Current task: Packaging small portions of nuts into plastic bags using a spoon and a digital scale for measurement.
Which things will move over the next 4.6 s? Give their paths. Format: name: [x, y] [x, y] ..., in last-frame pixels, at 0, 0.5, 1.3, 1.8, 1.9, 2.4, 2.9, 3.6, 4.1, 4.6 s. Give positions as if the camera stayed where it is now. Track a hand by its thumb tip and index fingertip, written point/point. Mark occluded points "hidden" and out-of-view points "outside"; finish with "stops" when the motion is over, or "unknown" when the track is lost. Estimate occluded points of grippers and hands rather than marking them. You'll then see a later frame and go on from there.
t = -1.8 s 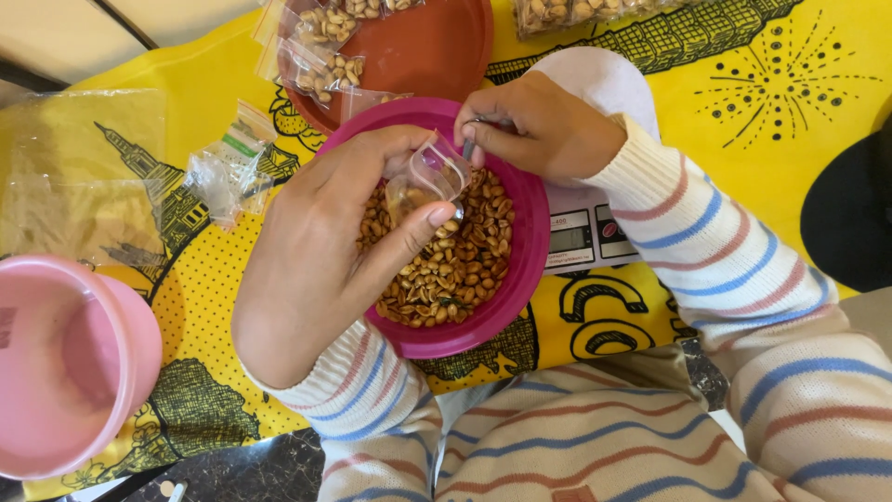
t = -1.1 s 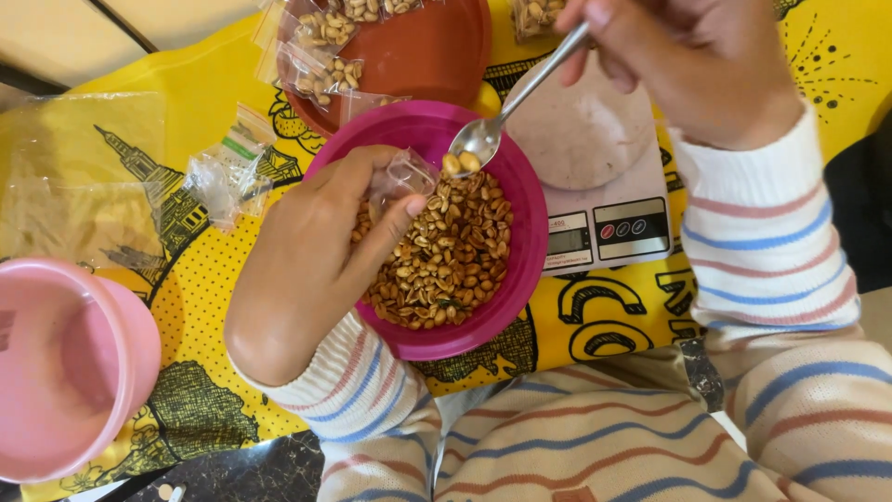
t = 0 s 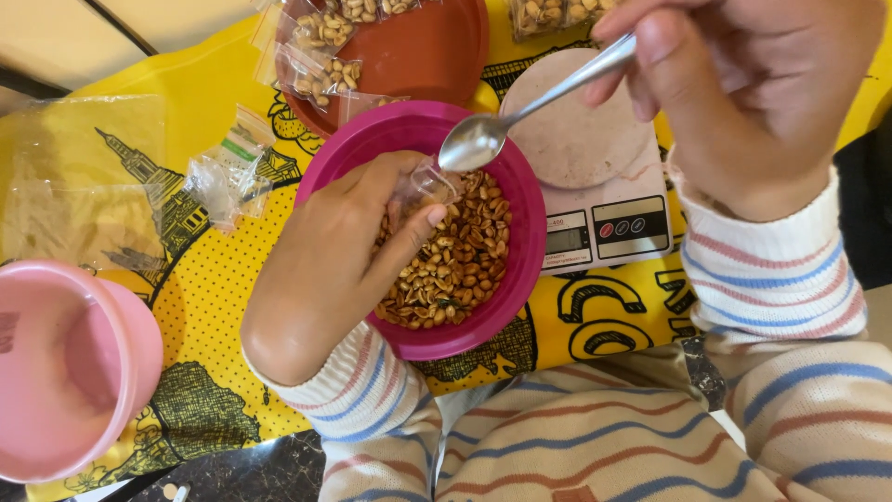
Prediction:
metal spoon: [537, 103] [483, 189] hidden hidden hidden hidden [502, 184] stops
small zip bag of peanuts: [422, 195] [418, 191] [445, 207] [467, 199] [475, 192] [476, 192] [584, 89] [590, 126] [617, 110] [612, 108]
left hand: [440, 209]/[429, 167] [434, 210]/[416, 165] [477, 230]/[447, 179] [481, 230]/[465, 177] [473, 223]/[460, 177] [474, 222]/[460, 174] [461, 221]/[447, 154] [452, 217]/[444, 151] [454, 219]/[445, 154] [460, 217]/[451, 156]
right hand: [651, 7]/[612, 29] [495, 181]/[495, 177] [474, 221]/[513, 209] [508, 185]/[486, 186] [506, 208]/[491, 185] [505, 196]/[507, 186] [612, 62]/[608, 73] [610, 103]/[610, 120] [642, 86]/[636, 93] [638, 87]/[633, 101]

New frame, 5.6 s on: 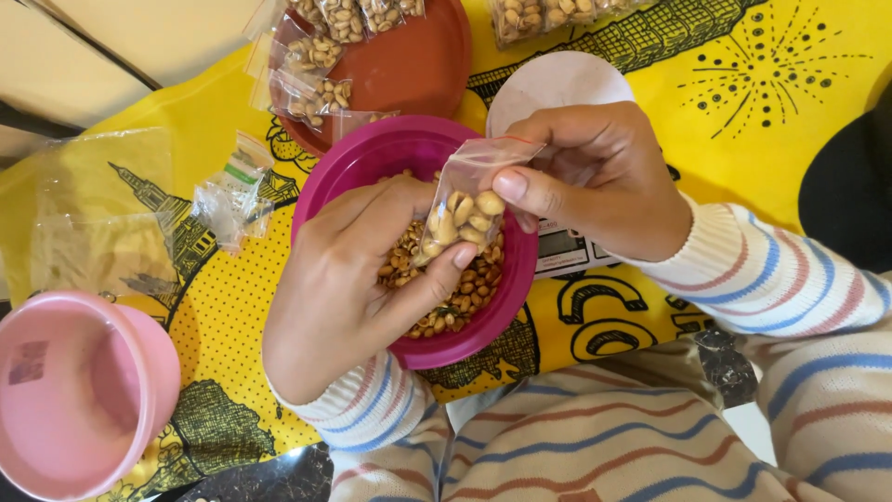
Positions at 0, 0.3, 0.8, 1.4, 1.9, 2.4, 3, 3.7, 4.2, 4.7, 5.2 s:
small zip bag of peanuts: [471, 199] [469, 200] [466, 199] [577, 118] [572, 134] [572, 134] [572, 134] [572, 134] [567, 133] [525, 160] [458, 208]
left hand: [469, 246]/[460, 201] [469, 249]/[458, 208] [463, 247]/[448, 210] [434, 227]/[427, 175] [437, 229]/[429, 175] [436, 227]/[429, 176] [437, 229]/[429, 176] [437, 229]/[428, 177] [437, 228]/[430, 176] [468, 239]/[435, 150] [463, 208]/[451, 193]
right hand: [503, 180]/[492, 174] [498, 184]/[486, 185] [496, 179]/[492, 185] [597, 95]/[599, 102] [594, 96]/[596, 77] [624, 63]/[620, 52] [618, 68]/[619, 71] [600, 95]/[601, 89] [598, 86]/[600, 92] [544, 120]/[546, 124] [478, 183]/[479, 183]

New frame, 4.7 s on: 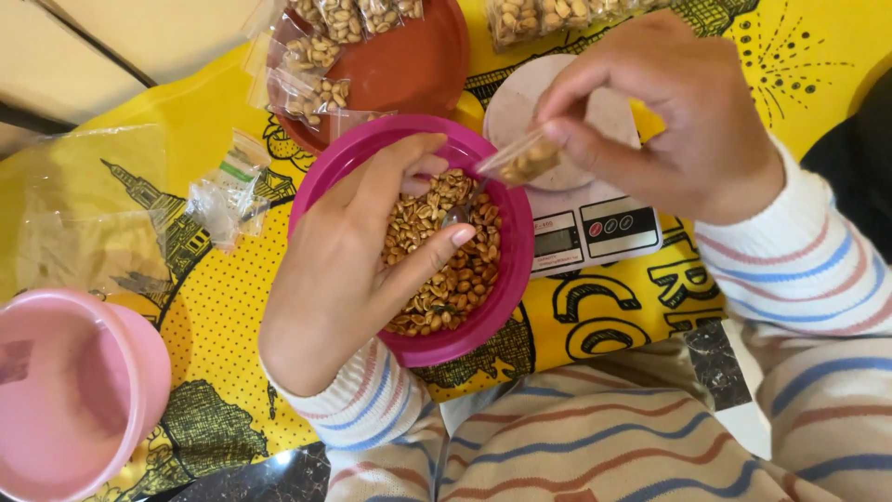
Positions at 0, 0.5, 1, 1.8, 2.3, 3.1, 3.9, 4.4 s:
small zip bag of peanuts: [524, 158] [459, 202] [458, 211] [456, 209] [452, 216] [452, 215] [449, 205] [455, 213]
left hand: [469, 233]/[436, 146] [464, 202]/[453, 188] [453, 204]/[443, 198] [447, 203]/[440, 199] [451, 204]/[443, 200] [446, 205]/[439, 204] [446, 200]/[438, 186] [444, 202]/[436, 200]
right hand: [544, 119]/[545, 123] [480, 177]/[480, 178] [474, 194]/[489, 193] [467, 188]/[481, 187] [456, 186]/[470, 197] [455, 190]/[469, 200] [460, 191]/[482, 187] [460, 193]/[465, 195]

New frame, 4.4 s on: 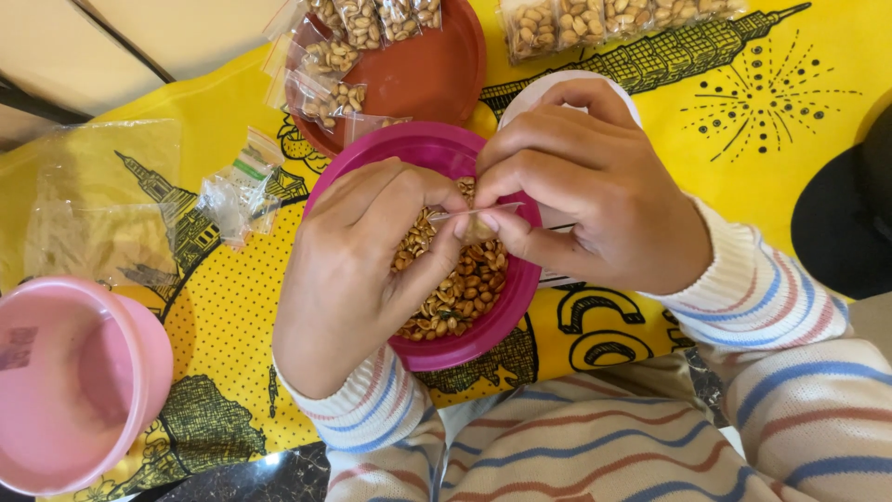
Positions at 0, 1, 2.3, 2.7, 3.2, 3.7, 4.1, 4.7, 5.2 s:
small zip bag of peanuts: [474, 222] [473, 224] [415, 199] [432, 201] [474, 218] [483, 218] [490, 228] [490, 230] [492, 220]
left hand: [464, 211]/[456, 208] [463, 214]/[459, 214] [397, 190]/[386, 189] [420, 194]/[407, 192] [466, 207]/[459, 207] [475, 206]/[463, 205] [485, 219]/[470, 193] [485, 215]/[474, 205] [480, 209]/[468, 210]
right hand: [481, 202]/[485, 204] [477, 201]/[487, 212] [480, 230]/[492, 219] [476, 223]/[485, 217] [481, 192]/[496, 198] [481, 218]/[491, 199] [494, 214]/[507, 208] [498, 209]/[508, 206] [490, 212]/[496, 202]

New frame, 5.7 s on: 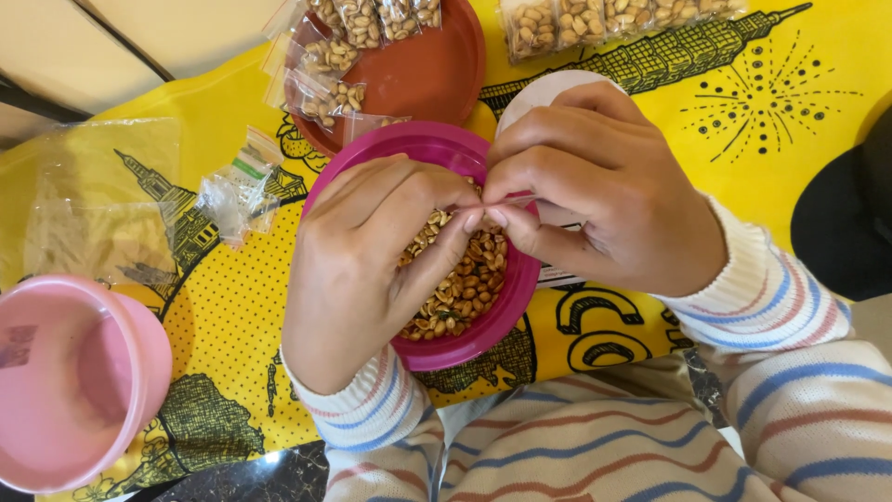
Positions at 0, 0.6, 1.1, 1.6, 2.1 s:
left hand: [479, 205]/[465, 201] [481, 205]/[468, 200] [471, 202]/[460, 203] [467, 205]/[459, 200] [446, 193]/[439, 188]
right hand: [485, 198]/[494, 197] [490, 195]/[495, 198] [492, 194]/[498, 195] [488, 195]/[496, 198] [477, 226]/[484, 188]

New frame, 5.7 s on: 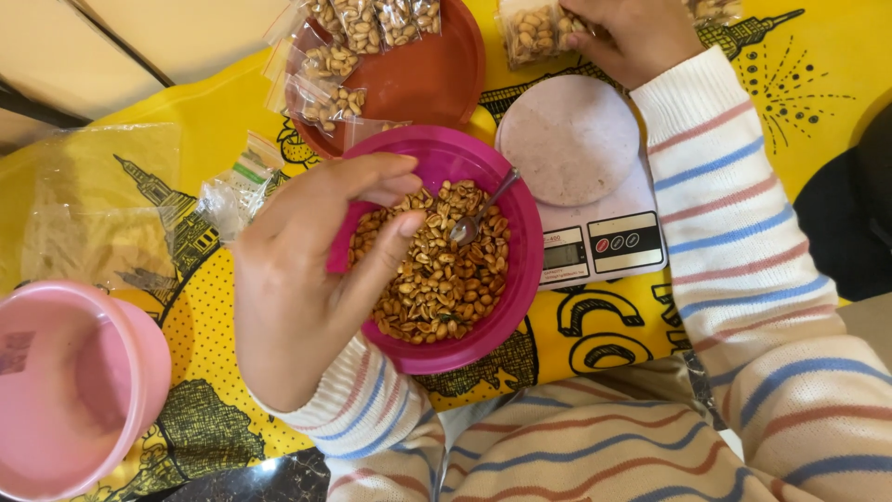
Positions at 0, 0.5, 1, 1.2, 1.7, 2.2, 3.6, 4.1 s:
small zip bag of peanuts: [538, 32] [530, 37] [522, 42] stops
small zip bag of peanuts: hidden hidden hidden hidden hidden hidden [610, 81] [579, 128]
left hand: [420, 213]/[403, 163] [341, 208]/[328, 165] [320, 234]/[314, 186] [294, 235]/[283, 189] [290, 246]/[277, 198] [294, 239]/[287, 194] [308, 228]/[293, 178] [316, 230]/[303, 181]

